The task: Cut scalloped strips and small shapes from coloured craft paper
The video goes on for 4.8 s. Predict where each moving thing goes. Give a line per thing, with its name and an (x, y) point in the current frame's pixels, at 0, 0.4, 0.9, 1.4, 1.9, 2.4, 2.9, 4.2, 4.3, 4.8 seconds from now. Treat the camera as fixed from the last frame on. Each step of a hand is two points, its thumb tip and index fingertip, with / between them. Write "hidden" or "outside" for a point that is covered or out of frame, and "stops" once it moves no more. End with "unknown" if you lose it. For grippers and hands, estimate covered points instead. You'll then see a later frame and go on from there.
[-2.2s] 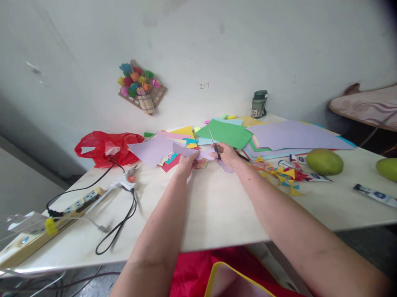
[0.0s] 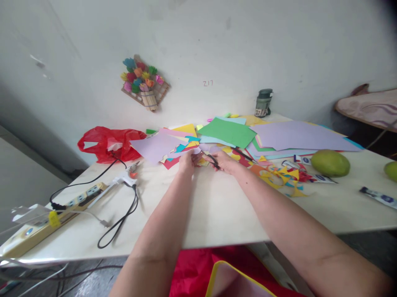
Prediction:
black-handled scissors: (209, 158) (210, 159) (211, 156) (216, 153) (219, 152) (216, 154) (214, 154) (208, 156) stops
small lavender paper piece: (194, 151) (188, 150) (183, 148) (184, 147) (186, 145) (187, 145) (189, 143) (192, 147) stops
left hand: (195, 150)/(195, 148) (188, 149)/(188, 149) (192, 144)/(190, 150) (190, 146)/(189, 148) (190, 143)/(189, 150) (190, 146)/(187, 151) (189, 144)/(187, 148) (198, 146)/(196, 147) stops
right hand: (200, 157)/(208, 162) (201, 159)/(207, 162) (205, 153)/(209, 159) (210, 153)/(211, 156) (214, 150)/(214, 153) (210, 153)/(212, 157) (210, 151)/(210, 157) (201, 151)/(204, 161) stops

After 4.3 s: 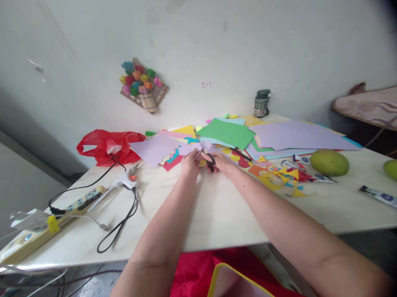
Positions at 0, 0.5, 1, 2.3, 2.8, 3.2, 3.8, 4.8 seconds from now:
black-handled scissors: (207, 158) (207, 157) (209, 158) (210, 157) (210, 159) (210, 158) (210, 159) (222, 153)
small lavender paper piece: (191, 148) (191, 148) (192, 149) (189, 147) (192, 148) (194, 150) (195, 152) (201, 155)
left hand: (197, 148)/(195, 149) (197, 149)/(195, 149) (192, 150)/(192, 150) (185, 149)/(183, 150) (191, 148)/(190, 147) (194, 149)/(193, 148) (193, 152)/(193, 151) (199, 155)/(197, 152)
right hand: (200, 153)/(204, 162) (200, 153)/(206, 162) (199, 156)/(205, 162) (203, 155)/(209, 163) (202, 158)/(208, 164) (201, 156)/(207, 163) (200, 159)/(208, 163) (222, 158)/(227, 151)

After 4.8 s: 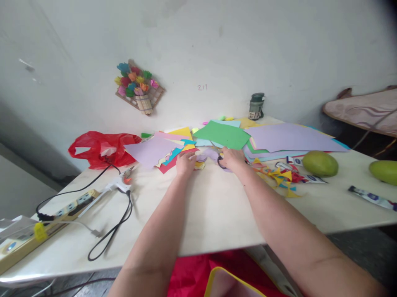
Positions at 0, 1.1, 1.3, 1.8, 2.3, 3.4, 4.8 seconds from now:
black-handled scissors: (218, 155) (217, 147) (216, 147) (216, 147) (212, 155) (206, 158) (203, 161)
lavender paper strip: (212, 154) (200, 153) (193, 151) (187, 151) (180, 151) (180, 151) (183, 152)
left hand: (196, 157)/(193, 154) (200, 149)/(198, 153) (197, 149)/(195, 153) (196, 149)/(192, 153) (188, 149)/(185, 150) (185, 149)/(184, 150) (190, 151)/(190, 150)
right hand: (218, 161)/(223, 153) (209, 152)/(212, 148) (210, 154)/(213, 147) (210, 153)/(212, 147) (205, 152)/(207, 157) (199, 155)/(205, 163) (194, 158)/(200, 165)

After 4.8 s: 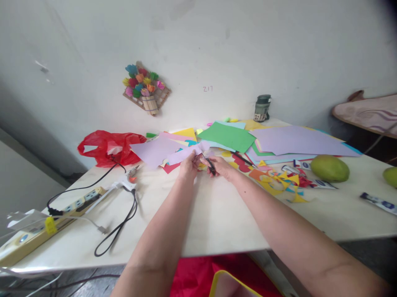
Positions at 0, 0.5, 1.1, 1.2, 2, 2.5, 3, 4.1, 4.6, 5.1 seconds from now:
left hand: (195, 152)/(194, 151) (195, 152)/(194, 151) (191, 153)/(191, 151) (189, 153)/(188, 152) (189, 154)/(189, 154) (184, 154)/(183, 155) (183, 153)/(181, 152) (191, 152)/(190, 151) stops

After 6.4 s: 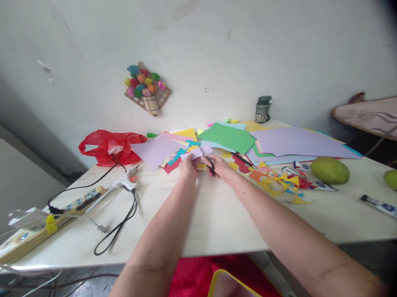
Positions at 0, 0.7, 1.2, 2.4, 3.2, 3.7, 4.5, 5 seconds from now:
black-handled scissors: (208, 162) (208, 163) (209, 162) (208, 164) (207, 164) (209, 164) (212, 157) (228, 147)
lavender paper strip: (193, 153) (193, 154) (190, 149) (193, 151) (194, 152) (195, 154) (193, 154) (202, 159)
left hand: (192, 154)/(190, 153) (188, 156)/(187, 154) (188, 153)/(187, 152) (194, 153)/(193, 152) (193, 154)/(193, 152) (198, 154)/(196, 154) (192, 154)/(191, 157) (200, 156)/(197, 153)
right hand: (200, 158)/(202, 159) (200, 160)/(205, 160) (202, 156)/(203, 162) (198, 160)/(202, 164) (199, 161)/(201, 161) (200, 159)/(203, 162) (206, 153)/(211, 160) (220, 146)/(224, 147)

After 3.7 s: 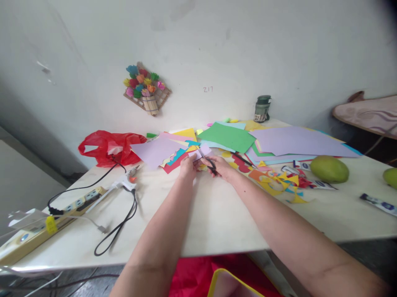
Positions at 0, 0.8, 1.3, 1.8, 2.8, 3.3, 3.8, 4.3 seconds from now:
black-handled scissors: (208, 163) (212, 157) (228, 147) (228, 148) (215, 145) (203, 156) stops
lavender paper strip: (195, 153) (193, 154) (201, 159) (208, 159) (208, 159) hidden hidden hidden
left hand: (197, 154)/(196, 153) (192, 153)/(191, 157) (200, 156)/(196, 153) (209, 166)/(202, 152) (211, 164)/(207, 159) (200, 148)/(202, 155) (197, 148)/(203, 151) (198, 148)/(204, 150)
right hand: (199, 158)/(203, 161) (205, 153)/(210, 160) (220, 145)/(224, 146) (223, 149)/(225, 150) (214, 148)/(214, 146) (203, 161)/(199, 156) (217, 159)/(215, 156) (240, 143)/(235, 141)

